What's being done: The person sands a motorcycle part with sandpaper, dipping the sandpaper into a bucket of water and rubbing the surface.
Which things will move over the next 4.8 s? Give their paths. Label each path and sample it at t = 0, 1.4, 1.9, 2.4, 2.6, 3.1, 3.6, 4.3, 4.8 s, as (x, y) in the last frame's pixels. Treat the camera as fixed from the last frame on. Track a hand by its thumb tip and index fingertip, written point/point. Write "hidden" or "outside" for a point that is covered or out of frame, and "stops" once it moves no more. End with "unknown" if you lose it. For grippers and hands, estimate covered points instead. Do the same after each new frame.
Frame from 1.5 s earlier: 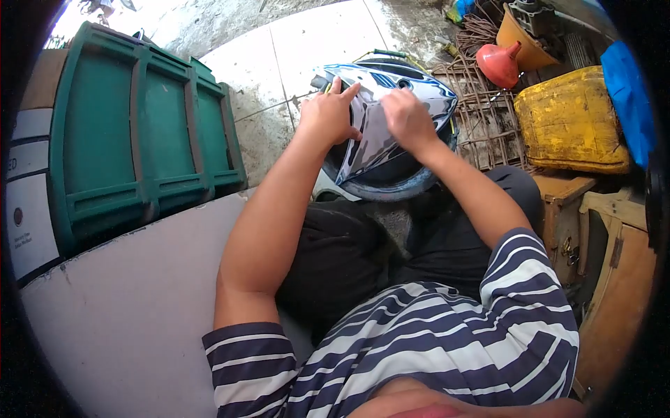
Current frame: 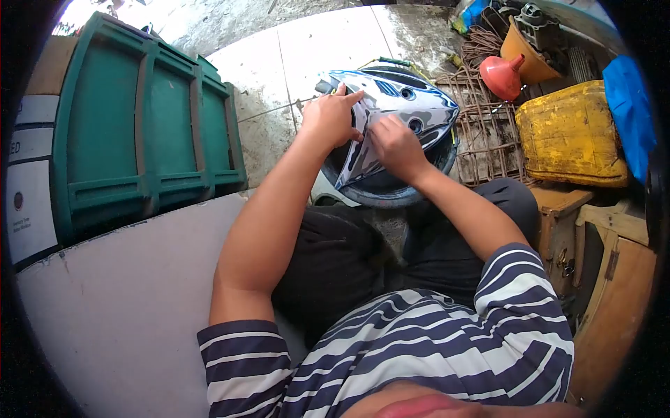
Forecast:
right hand: (378, 131)/(378, 130) (372, 129)/(374, 129) (369, 136)/(371, 136) (373, 124)/(375, 124) (372, 125)/(374, 125) (372, 133)/(373, 132) (375, 121)/(377, 121) (376, 114)/(378, 118) (372, 119)/(372, 119)

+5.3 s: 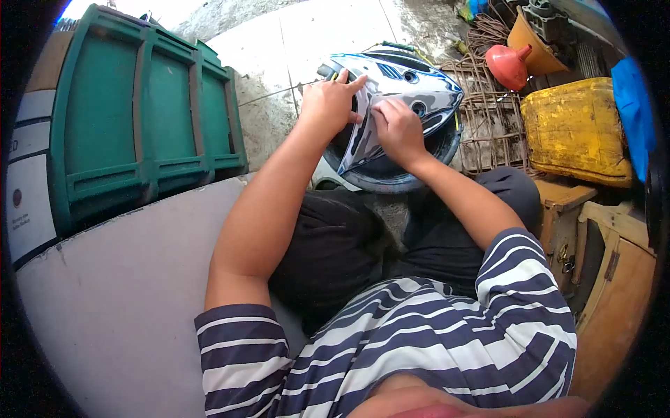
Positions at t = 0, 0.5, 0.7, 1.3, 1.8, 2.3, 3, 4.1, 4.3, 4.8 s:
right hand: (375, 108)/(377, 110) (374, 108)/(376, 107) (377, 103)/(378, 101) (378, 101)/(376, 98) (379, 109)/(377, 103) (378, 119)/(376, 116) (382, 121)/(379, 117) (382, 113)/(381, 111) (383, 109)/(382, 106) (377, 122)/(376, 119)

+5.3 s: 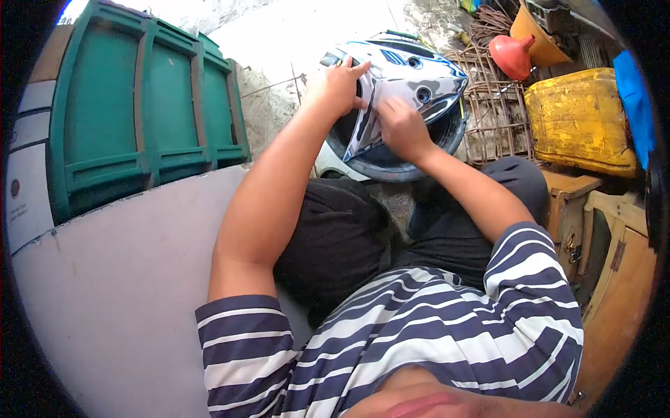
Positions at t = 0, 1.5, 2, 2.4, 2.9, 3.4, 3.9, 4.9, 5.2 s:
white and blue camouflage motorcycle fairing: (393, 85) (391, 82) (392, 81) (392, 81) (392, 81) (392, 80) (392, 80) (401, 98) (404, 99)
left hand: (361, 108)/(368, 61) (363, 104)/(368, 59) (362, 105)/(367, 60) (363, 106)/(369, 62) (362, 107)/(369, 62) (361, 106)/(367, 63) (361, 107)/(367, 62) (367, 113)/(371, 58) (370, 119)/(370, 59)
right hand: (381, 115)/(383, 114) (386, 96)/(387, 94) (388, 95)/(386, 92) (384, 107)/(385, 104) (387, 97)/(386, 94) (387, 95)/(388, 95) (385, 85)/(386, 86) (447, 77)/(443, 74) (439, 90)/(435, 83)

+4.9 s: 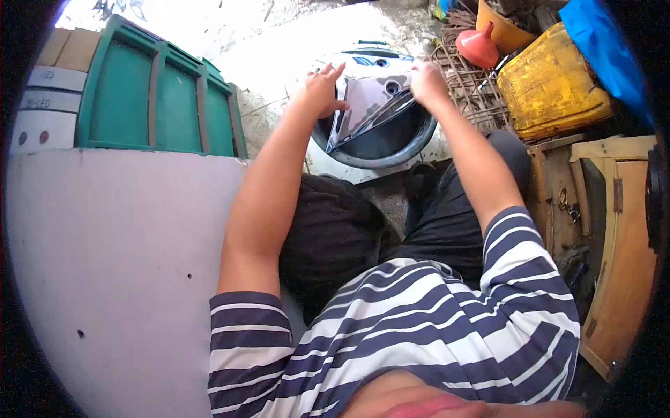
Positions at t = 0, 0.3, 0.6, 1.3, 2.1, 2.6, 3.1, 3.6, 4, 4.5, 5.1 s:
white and blue camouflage motorcycle fairing: (372, 92) (374, 92) (372, 94) (369, 85) (365, 78) (364, 75) (365, 74) (364, 74) stops
small piece of sandpaper: hidden hidden hidden hidden hidden hidden hidden hidden hidden (360, 134) (361, 94)
left hand: (344, 108)/(342, 62) (347, 115)/(342, 64) (346, 116)/(335, 57) (339, 105)/(327, 59) (335, 100)/(321, 55) (335, 108)/(338, 57) (337, 106)/(337, 55) (339, 112)/(336, 56) (338, 111)/(336, 56) (335, 96)/(337, 58) (330, 100)/(316, 56)
right hand: (413, 71)/(410, 70) (402, 79)/(399, 74) (389, 100)/(382, 97) (403, 82)/(399, 79) (384, 109)/(381, 114) (361, 110)/(360, 103) (367, 121)/(368, 116) (372, 113)/(371, 108) (378, 112)/(377, 107) (362, 130)/(353, 132) (359, 81)/(343, 78)

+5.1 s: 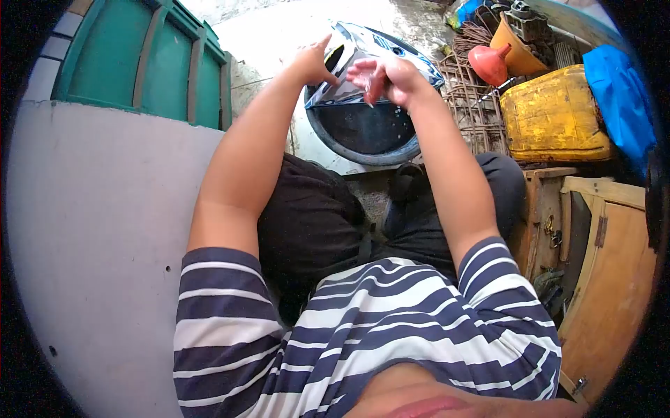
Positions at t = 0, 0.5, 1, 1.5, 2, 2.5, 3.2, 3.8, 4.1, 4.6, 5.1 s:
small piece of sandpaper: (373, 87) (393, 92) hidden hidden hidden hidden (394, 132) (415, 104) (414, 102) (412, 99) (410, 96)
left hand: (336, 86)/(330, 38) (340, 81)/(318, 38) (340, 80)/(325, 42) (346, 78)/(350, 43) (351, 79)/(351, 43) (354, 80)/(351, 44) (354, 82)/(350, 44) (361, 87)/(349, 43) (361, 83)/(350, 43) (362, 84)/(361, 56) (363, 87)/(361, 57)
right hand: (374, 73)/(356, 66) (399, 72)/(389, 62) (379, 135)/(372, 133) (372, 115)/(372, 109) (375, 121)/(377, 116) (372, 115)/(375, 111) (374, 112)/(372, 128) (401, 83)/(397, 95) (382, 147)/(383, 149) (362, 143)/(361, 150) (389, 84)/(386, 93)

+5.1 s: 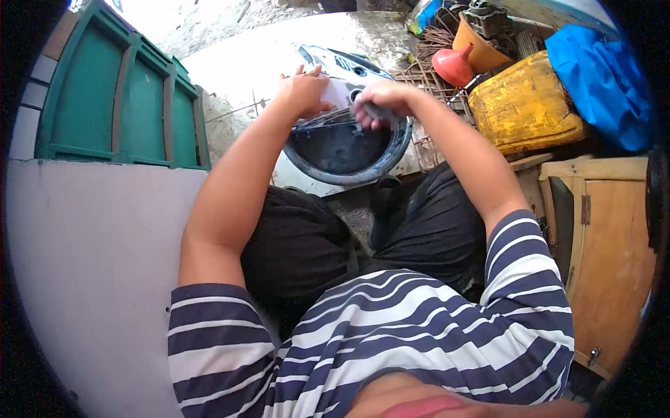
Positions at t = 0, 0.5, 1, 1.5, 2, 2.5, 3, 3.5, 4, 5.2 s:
white and blue camouflage motorcycle fairing: (343, 86) (344, 88) (341, 88) (347, 94) (350, 113) (345, 113) (340, 101) stops
small piece of sandpaper: (377, 112) hidden hidden hidden hidden hidden (338, 95) (335, 96) stops
left hand: (330, 110)/(325, 80) (329, 110)/(326, 80) (324, 97)/(325, 58) (324, 105)/(324, 66) (324, 129)/(327, 90) (317, 113)/(314, 82) stops
right hand: (355, 104)/(354, 112) (370, 126)/(367, 133) (341, 151)/(340, 148) (360, 157)/(357, 154) (387, 122)/(380, 114) (347, 120)/(347, 112) (340, 96)/(337, 93) (338, 98)/(335, 97) (335, 94)/(336, 96) (332, 99)/(334, 100)

